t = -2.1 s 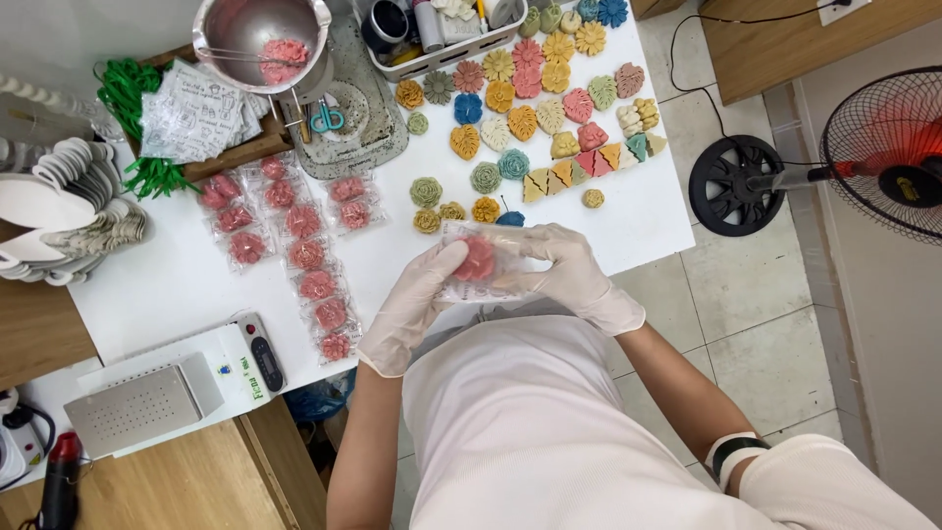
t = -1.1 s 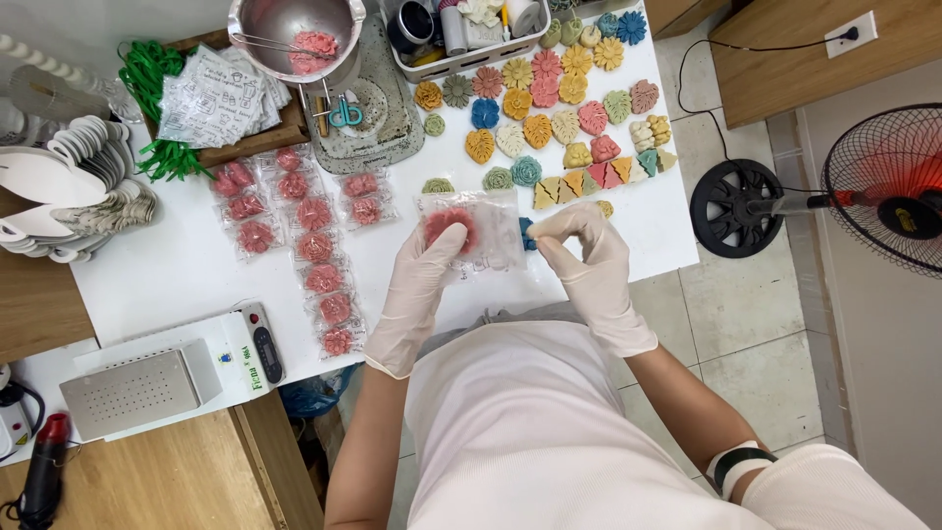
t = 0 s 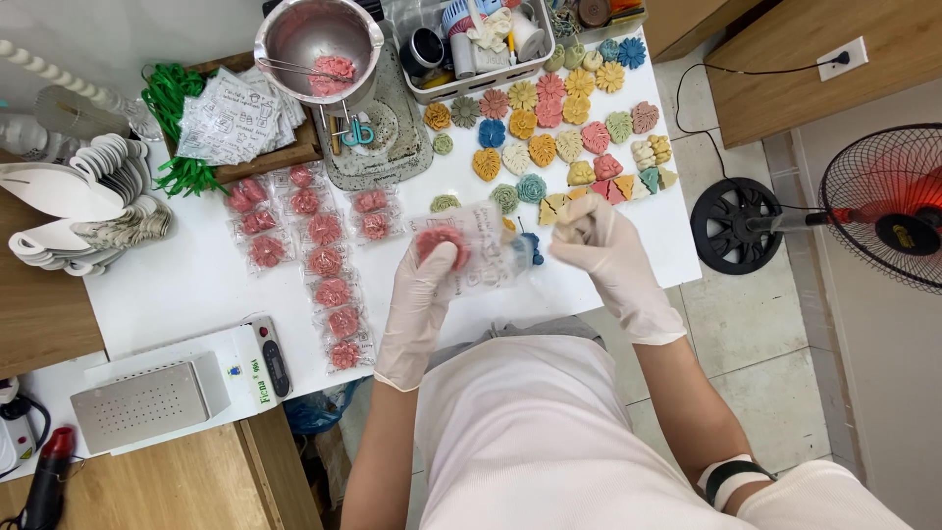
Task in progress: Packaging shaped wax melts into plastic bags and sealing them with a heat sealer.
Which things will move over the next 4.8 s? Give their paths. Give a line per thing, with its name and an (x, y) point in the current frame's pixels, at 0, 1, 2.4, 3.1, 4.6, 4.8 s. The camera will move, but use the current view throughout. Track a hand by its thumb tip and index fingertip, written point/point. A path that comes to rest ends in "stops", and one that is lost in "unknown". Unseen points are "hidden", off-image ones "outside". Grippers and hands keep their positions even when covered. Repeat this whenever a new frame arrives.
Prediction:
pink flower wax melt in a clear printed bag: (456, 247) (501, 271) (478, 252) (464, 229) (463, 206) (467, 217)
left hand: (449, 247)/(448, 237) (518, 348)/(482, 232) (432, 230)/(434, 202) (450, 217)/(417, 179) (456, 202)/(449, 165) (460, 199)/(457, 174)
right hand: (551, 253)/(567, 222) (521, 235)/(516, 219) (523, 213)/(508, 207) (507, 209)/(511, 202) (493, 214)/(484, 178) (495, 206)/(483, 181)

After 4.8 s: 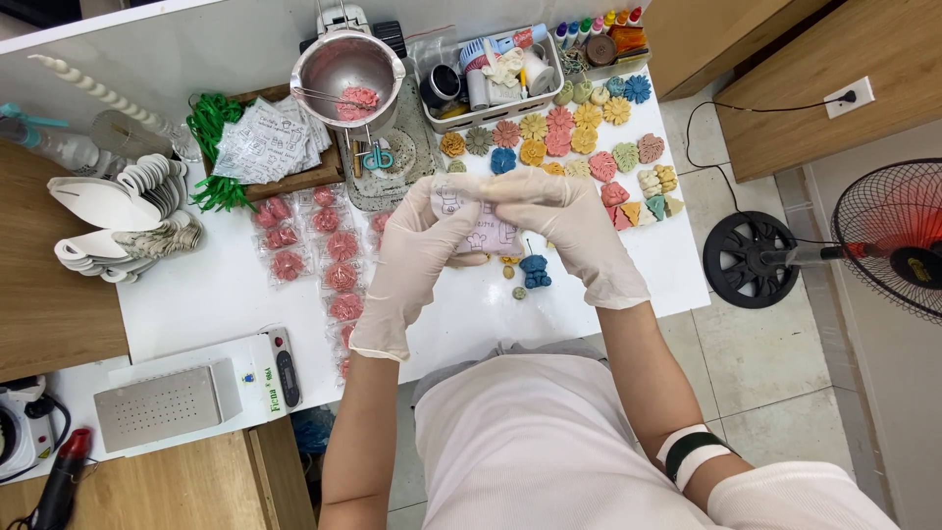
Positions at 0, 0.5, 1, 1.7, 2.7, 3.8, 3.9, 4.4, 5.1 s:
pink flower wax melt in a clear printed bag: (477, 221) (485, 234) (479, 258) (347, 288) (280, 301) (284, 308) stops
white digital scale with a perforated metal top: (197, 395) (197, 395) (197, 395) (197, 395) (197, 395) (197, 395) (199, 394) (214, 383) (209, 397)
left hand: (471, 207)/(469, 185) (459, 204)/(466, 205) (455, 235)/(474, 229) (349, 288)/(348, 280) (282, 299)/(289, 308) (266, 371)/(268, 365) (267, 370)/(269, 363) (274, 378)/(270, 371) (290, 344)/(293, 334)
right hand: (503, 216)/(493, 192) (513, 256)/(483, 221) (507, 269)/(478, 238) (403, 291)/(388, 245) (418, 284)/(405, 245) (322, 323)/(314, 307) (279, 344)/(267, 322) (258, 355)/(256, 342) (244, 284)/(244, 281)

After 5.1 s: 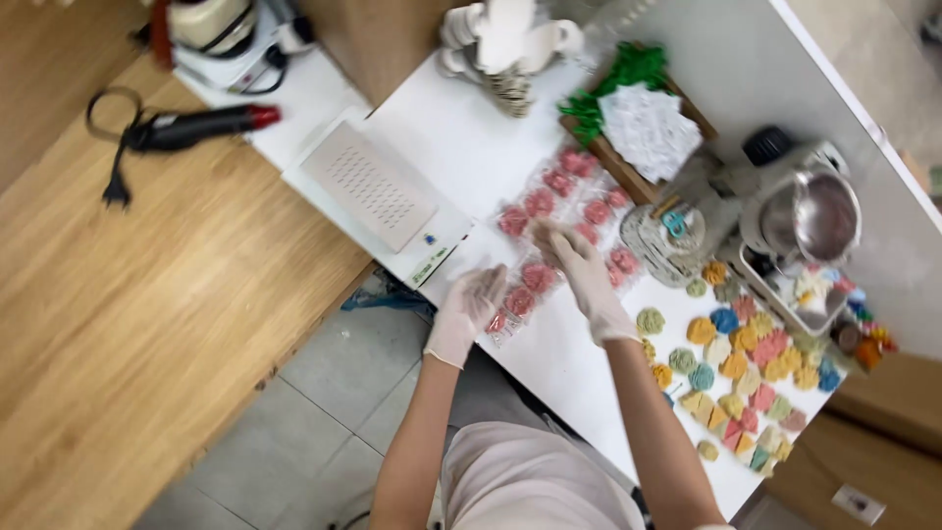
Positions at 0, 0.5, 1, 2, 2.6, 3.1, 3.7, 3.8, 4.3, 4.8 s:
clear printed plastic bag: hidden hidden (634, 158) (732, 505) outside (729, 528) (728, 501) (710, 502) (731, 516) (731, 499)
left hand: (479, 275)/(488, 271) (643, 176)/(640, 145) (646, 172)/(633, 168) (753, 474)/(729, 475) outside/(757, 526) (693, 503)/(699, 458) (680, 485)/(698, 472) (681, 485)/(693, 475) (719, 505)/(749, 495) (721, 491)/(771, 468)
right hand: (556, 235)/(542, 222) (690, 405)/(677, 388) (721, 429)/(704, 410) (766, 512)/(759, 489) outside outside outside outside (734, 523)/outside (728, 497)/(730, 507)

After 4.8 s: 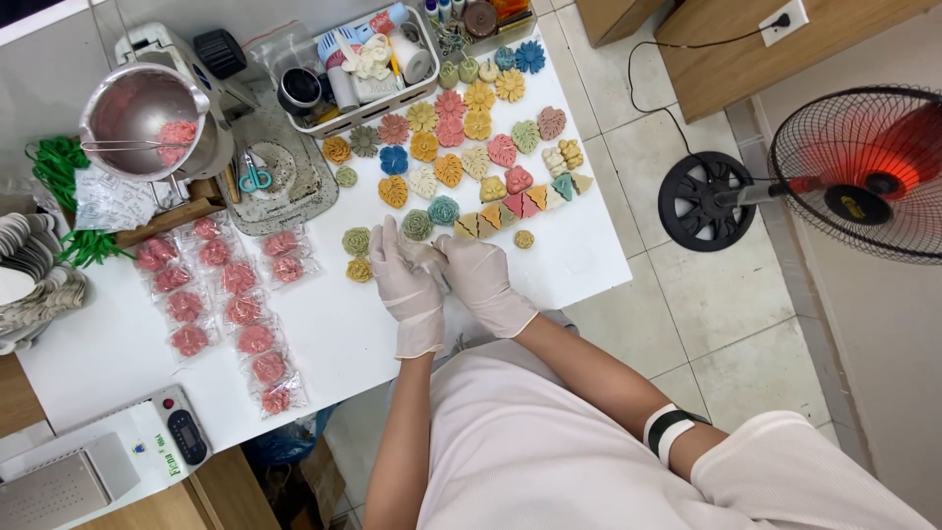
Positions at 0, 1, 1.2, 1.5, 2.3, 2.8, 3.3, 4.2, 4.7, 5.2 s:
clear printed plastic bag: (424, 256) (443, 273) (435, 276) (423, 286) (362, 289) (354, 278) (303, 235) (293, 243) (357, 292) (411, 323)
chunky pink shaped wax melt: (518, 178) (518, 178) (518, 178) (518, 178) (527, 170) (526, 168) (427, 272) (369, 265) (405, 288) (436, 309)
left hand: (417, 261)/(384, 216) (426, 257)/(436, 250) (413, 254)/(384, 237) (402, 251)/(416, 231) (325, 270)/(348, 247) (314, 261)/(337, 236) (251, 234)/(242, 181) (256, 263)/(216, 176) (324, 314)/(285, 259) (392, 320)/(422, 304)
right hand: (428, 255)/(445, 254) (447, 256)/(470, 261) (438, 262)/(457, 264) (426, 292)/(437, 261) (523, 177)/(525, 163) (520, 183)/(525, 159) (441, 264)/(419, 257) (384, 271)/(370, 254) (416, 296)/(408, 267) (444, 303)/(439, 290)

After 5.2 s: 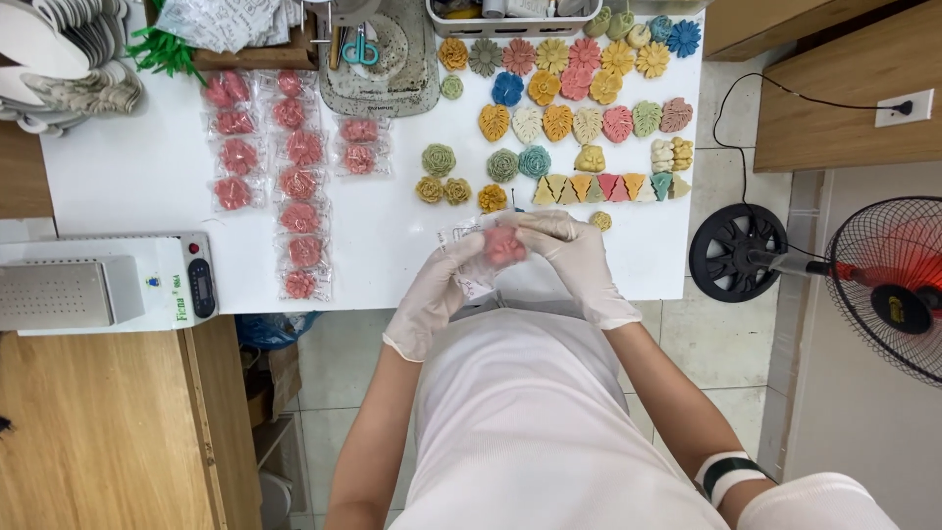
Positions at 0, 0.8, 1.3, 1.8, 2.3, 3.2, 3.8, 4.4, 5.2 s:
clear printed plastic bag: (486, 247) (505, 255) (505, 253) (508, 244) (509, 246) (554, 256) (549, 234) (549, 229) (556, 220)
chunky pink shaped wax melt: (502, 244) (501, 258) (498, 252) (487, 245) (493, 241) (562, 239) (548, 253) (553, 240) (560, 242)
left hand: (479, 236)/(508, 232) (508, 236)/(517, 253) (486, 250)/(502, 240) (500, 245)/(504, 236) (498, 239)/(504, 228) (545, 291)/(537, 216) (534, 253)/(524, 211) (501, 216)/(512, 202) (508, 186)/(499, 153)
right hand: (522, 240)/(519, 227) (517, 275)/(517, 243) (522, 269)/(526, 248) (511, 274)/(510, 245) (548, 228)/(562, 237) (592, 265)/(620, 272) (599, 246)/(611, 180) (590, 226)/(594, 189) (616, 224)/(613, 210)

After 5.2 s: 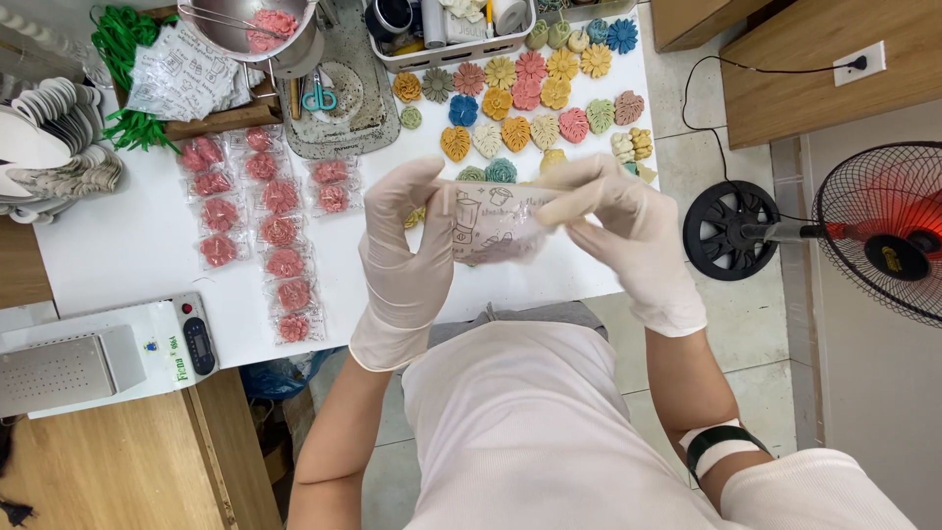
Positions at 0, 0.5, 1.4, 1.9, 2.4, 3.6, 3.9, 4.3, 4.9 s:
clear printed plastic bag: (497, 222) (514, 201) (521, 181) (509, 185) (514, 207) (513, 209) (517, 219) (536, 219) (518, 224)
chunky pink shaped wax melt: (500, 241) (519, 216) (521, 190) (513, 208) (516, 224) (515, 227) (517, 228) (534, 224) (518, 224)
left hand: (447, 198)/(428, 169) (486, 194)/(441, 124) (499, 231)/(483, 134) (496, 202)/(493, 180) (488, 196)/(500, 202) (493, 195)/(502, 188) (489, 194)/(509, 185) (515, 211)/(517, 189) (486, 213)/(507, 211)
right hand: (556, 217)/(548, 204) (522, 198)/(520, 176) (532, 166)/(539, 149) (537, 193)/(532, 161) (536, 189)/(534, 183) (527, 199)/(523, 175) (526, 200)/(518, 183) (538, 204)/(532, 189) (550, 263)/(517, 215)

